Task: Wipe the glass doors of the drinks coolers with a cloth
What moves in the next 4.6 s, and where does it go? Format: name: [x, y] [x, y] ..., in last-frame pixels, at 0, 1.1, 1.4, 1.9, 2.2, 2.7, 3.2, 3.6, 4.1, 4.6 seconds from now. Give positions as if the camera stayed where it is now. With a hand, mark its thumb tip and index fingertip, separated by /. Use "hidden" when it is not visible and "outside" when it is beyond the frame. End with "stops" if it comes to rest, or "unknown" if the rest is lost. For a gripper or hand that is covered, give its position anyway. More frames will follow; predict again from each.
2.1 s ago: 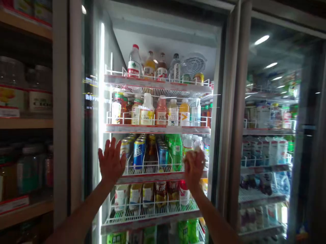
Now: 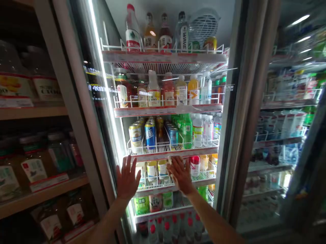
small white cloth: [174, 163] [180, 159] [171, 155] [184, 145] [193, 141] [209, 135] [189, 133] [154, 147] [137, 142] [110, 133]
left hand: [139, 169]/[136, 159] [140, 170]/[137, 159] [139, 172]/[137, 160] [138, 172]/[136, 162] [138, 172]/[137, 162] [138, 173]/[136, 162] [136, 173]/[136, 161] [131, 166]/[126, 154] [130, 169]/[126, 157] [122, 181]/[127, 167]
right hand: [175, 172]/[169, 165] [180, 165]/[176, 156] [172, 162]/[167, 153] [183, 153]/[181, 143] unknown

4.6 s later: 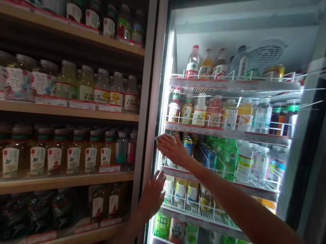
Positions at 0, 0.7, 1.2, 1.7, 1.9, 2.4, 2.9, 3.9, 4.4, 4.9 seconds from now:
small white cloth: [162, 141] [196, 101] [238, 100] [309, 109] [257, 119] [247, 112] [231, 111] [274, 114] [285, 119] [286, 116]
left hand: [160, 189]/[167, 176] [164, 134]/[163, 122] [179, 120]/[177, 107] [178, 119]/[178, 105] [178, 119]/[179, 105] unknown
right hand: [164, 147]/[158, 142] [189, 112]/[186, 102] [227, 109]/[226, 98] [291, 114]/[296, 103] [261, 123]/[257, 113] [250, 117]/[247, 106] [230, 122]/[227, 112] [264, 124]/[267, 112] [273, 129]/[275, 118] unknown

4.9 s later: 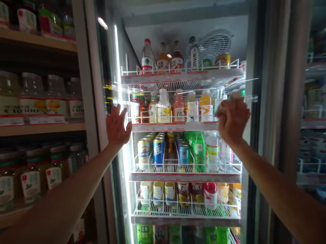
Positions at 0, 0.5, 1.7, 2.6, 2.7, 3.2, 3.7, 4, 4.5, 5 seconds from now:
small white cloth: [229, 103] [230, 99] [182, 142] [221, 126] [196, 145] [182, 148] [190, 150] [209, 134] [191, 142] [166, 142]

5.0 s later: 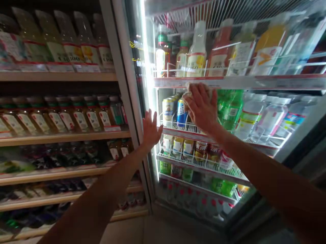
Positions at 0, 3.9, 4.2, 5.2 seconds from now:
small white cloth: [194, 96] [190, 161] [175, 161] [161, 171]
left hand: [162, 125]/[156, 111] [181, 162]/[185, 157] [177, 166]/[174, 156] [170, 193]/[173, 185]

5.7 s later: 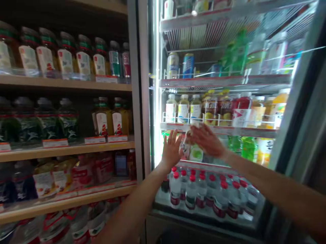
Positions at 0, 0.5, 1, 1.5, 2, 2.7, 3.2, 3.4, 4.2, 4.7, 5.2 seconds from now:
small white cloth: [194, 134] [213, 141] [226, 151] [277, 153] [229, 153] [204, 137] [201, 144] [204, 144] [201, 145] [211, 134] [192, 126]
left hand: [181, 148]/[183, 136] [192, 152]/[195, 140] [201, 161]/[205, 149] [211, 164]/[215, 153] [201, 165]/[205, 153] [183, 161]/[184, 149] [177, 167]/[178, 156] [183, 171]/[185, 159] [198, 163]/[197, 149] [205, 137]/[206, 129] [196, 129]/[194, 119]
right hand: [198, 138]/[189, 133] [215, 146]/[206, 139] [229, 154]/[220, 145] [265, 158]/[270, 145] [231, 158]/[224, 148] [205, 147]/[199, 138] [201, 155]/[193, 146] [205, 155]/[198, 145] [199, 162]/[194, 149] [224, 138]/[224, 124] [193, 129]/[186, 122]

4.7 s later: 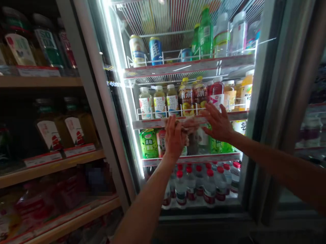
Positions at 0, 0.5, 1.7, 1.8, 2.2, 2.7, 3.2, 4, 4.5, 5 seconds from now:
small white cloth: [187, 125] [166, 121] [148, 107] [150, 108] [156, 112] [156, 122] [147, 125] [167, 144] [170, 144] [178, 131]
left hand: [182, 130]/[182, 121] [170, 123]/[166, 112] [160, 123]/[166, 114] unknown
right hand: [202, 127]/[199, 112] [168, 124]/[159, 117] [206, 115]/[200, 102] stops

